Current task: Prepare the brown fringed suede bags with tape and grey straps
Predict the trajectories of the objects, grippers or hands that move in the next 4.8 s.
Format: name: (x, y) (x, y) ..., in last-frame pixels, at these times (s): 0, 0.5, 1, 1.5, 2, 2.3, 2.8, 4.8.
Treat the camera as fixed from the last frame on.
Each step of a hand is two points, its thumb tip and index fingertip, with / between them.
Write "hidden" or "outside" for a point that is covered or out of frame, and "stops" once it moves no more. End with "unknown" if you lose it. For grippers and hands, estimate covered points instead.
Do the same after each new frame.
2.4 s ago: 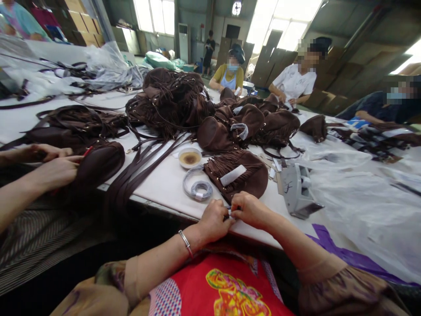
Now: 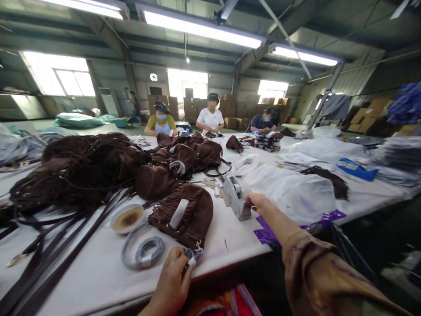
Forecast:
left hand: (193, 264)/(195, 267) (194, 262)/(195, 265) (192, 267)/(191, 271) (190, 270)/(189, 274) (186, 266)/(189, 264) (183, 261)/(188, 260) (187, 256)/(188, 269) unknown

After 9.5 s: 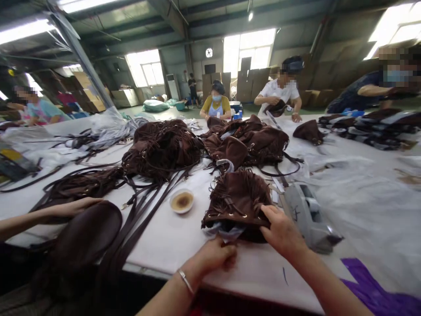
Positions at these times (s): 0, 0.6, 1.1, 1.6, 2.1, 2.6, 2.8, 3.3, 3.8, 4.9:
brown fringed suede bag: (237, 204) (246, 222) (243, 216) (244, 223) (244, 223) (244, 223) (244, 223) (241, 219) (243, 209) (240, 212)
coiled grey wrapped strap: (224, 233) (245, 269) (228, 249) (229, 256) (229, 256) (229, 256) (229, 256) (232, 250) (235, 252) (235, 252)
left hand: (236, 253)/(235, 260) (237, 265)/(242, 255) (222, 228)/(220, 209) outside/(280, 291) (237, 296)/(236, 294) (236, 283)/(237, 290) (235, 278)/(236, 288) (216, 244)/(218, 235) (209, 222)/(212, 214) (202, 209)/(205, 211)
right hand: (265, 221)/(258, 206) (292, 252)/(282, 233) (279, 265)/(280, 247) (275, 278)/(281, 248) (284, 269)/(284, 251) (258, 287)/(250, 281) (247, 289)/(245, 283) (265, 270)/(266, 270) (281, 240)/(273, 222) (289, 227)/(287, 229)

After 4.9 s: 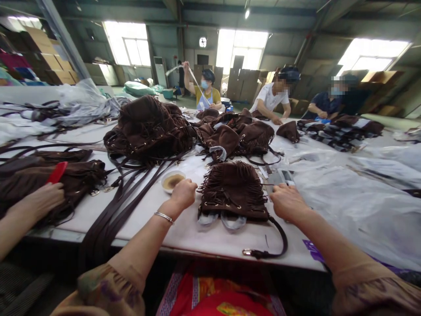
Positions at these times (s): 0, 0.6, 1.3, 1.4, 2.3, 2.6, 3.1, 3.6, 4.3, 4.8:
brown fringed suede bag: (234, 189) (233, 185) (235, 188) (236, 190) (236, 192) (236, 192) (239, 194) (242, 192) (241, 187) (237, 193)
left hand: (196, 189)/(198, 191) (219, 197)/(221, 189) (223, 193)/(225, 193) (222, 185)/(224, 188) (212, 200)/(212, 197) (242, 219)/(241, 228) (244, 228)/(245, 226) (244, 212)/(250, 225) (237, 205)/(247, 216) (242, 208)/(242, 219)
right hand: (273, 201)/(271, 204) (228, 200)/(227, 186) (233, 205)/(229, 205) (232, 205)/(230, 207) (242, 222)/(237, 217) (243, 234)/(235, 224) (250, 223)/(249, 233) (241, 222)/(241, 230) (241, 227)/(241, 231) (227, 241)/(230, 236)

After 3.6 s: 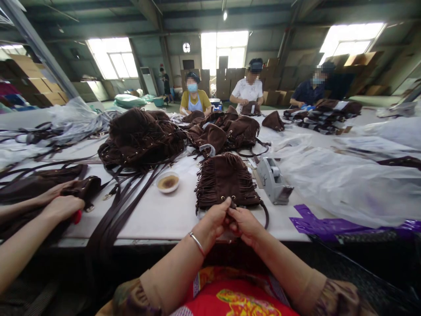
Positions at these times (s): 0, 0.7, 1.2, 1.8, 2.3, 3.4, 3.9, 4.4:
brown fringed suede bag: (226, 182) (225, 177) (224, 184) (226, 181) (223, 178) (220, 169) stops
left hand: (231, 200)/(237, 210) (224, 194)/(233, 203) (229, 197)/(231, 206) (215, 203)/(216, 206) (201, 201)/(205, 199) (241, 238)/(238, 222) (221, 225)/(222, 226) (197, 208)/(197, 206)
right hand: (226, 208)/(228, 215) (226, 211)/(228, 216) (218, 227)/(222, 224) (248, 215)/(243, 212) (253, 201)/(246, 190) (248, 219)/(241, 220) (243, 213)/(242, 213) (226, 220)/(226, 221)

